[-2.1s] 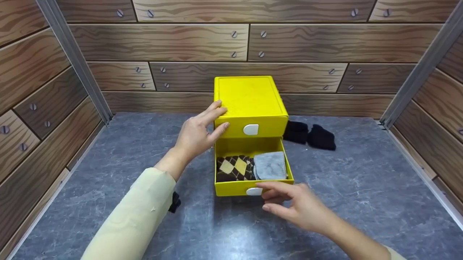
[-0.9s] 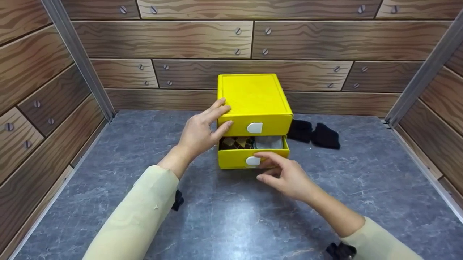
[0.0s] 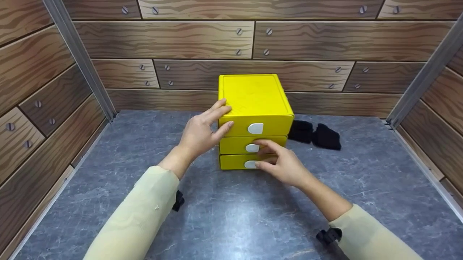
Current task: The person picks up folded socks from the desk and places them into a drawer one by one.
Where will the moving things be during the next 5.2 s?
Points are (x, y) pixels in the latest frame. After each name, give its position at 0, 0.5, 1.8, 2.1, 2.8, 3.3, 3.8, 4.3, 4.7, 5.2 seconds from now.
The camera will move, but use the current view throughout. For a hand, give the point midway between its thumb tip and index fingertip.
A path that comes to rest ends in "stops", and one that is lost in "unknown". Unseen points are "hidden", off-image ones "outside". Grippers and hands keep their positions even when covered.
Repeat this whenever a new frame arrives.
yellow drawer with white handle: (250, 162) (250, 162) (250, 162) (250, 164) (251, 178) (252, 188) (253, 198) (254, 204) stops
right hand: (260, 156) (263, 162) (259, 171) (259, 173) (261, 187) (263, 199) (264, 210) (266, 216) (267, 219) (297, 207)

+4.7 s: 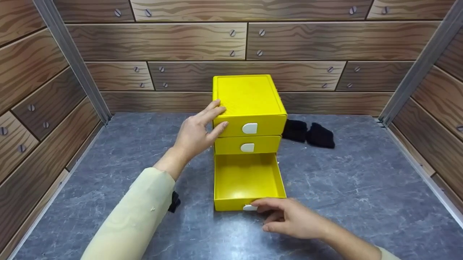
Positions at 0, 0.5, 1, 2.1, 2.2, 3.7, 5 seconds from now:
folded black sock: (320, 136) (320, 136) (320, 136) (320, 136) (320, 136) (321, 139) (290, 160)
right hand: (263, 217) (291, 205) (334, 145) (330, 134) (329, 134) (329, 139) (307, 161)

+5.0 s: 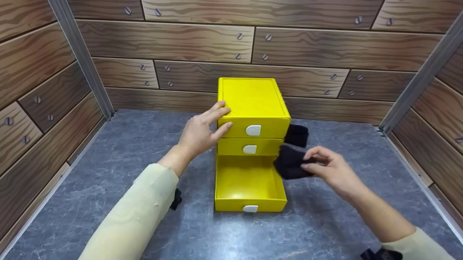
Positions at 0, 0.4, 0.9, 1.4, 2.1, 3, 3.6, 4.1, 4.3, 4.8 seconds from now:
folded black sock: (293, 162) (263, 172) (241, 180) (233, 188) stops
right hand: (308, 165) (276, 173) (252, 179) (244, 188) (253, 185) (318, 138) (319, 128) (311, 133) (308, 135) (302, 137)

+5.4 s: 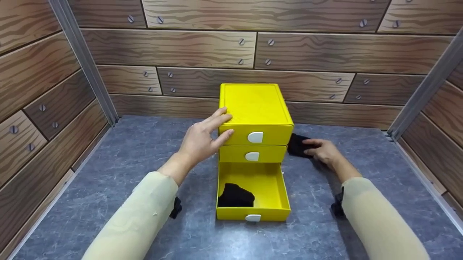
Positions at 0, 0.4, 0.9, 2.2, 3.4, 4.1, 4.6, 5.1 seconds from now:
folded black sock: (302, 146) (303, 152) (305, 161) (270, 190) (264, 195) stops
right hand: (308, 150) (312, 154) (315, 163) (281, 189) (276, 200) (281, 202) (266, 224) (262, 224)

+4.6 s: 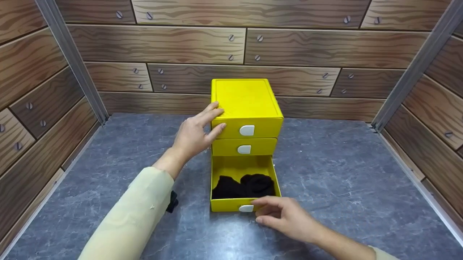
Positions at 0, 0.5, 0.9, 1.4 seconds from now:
yellow drawer with white handle: (246, 205) (245, 205) (244, 198) (244, 177)
right hand: (259, 213) (255, 213) (254, 206) (251, 185)

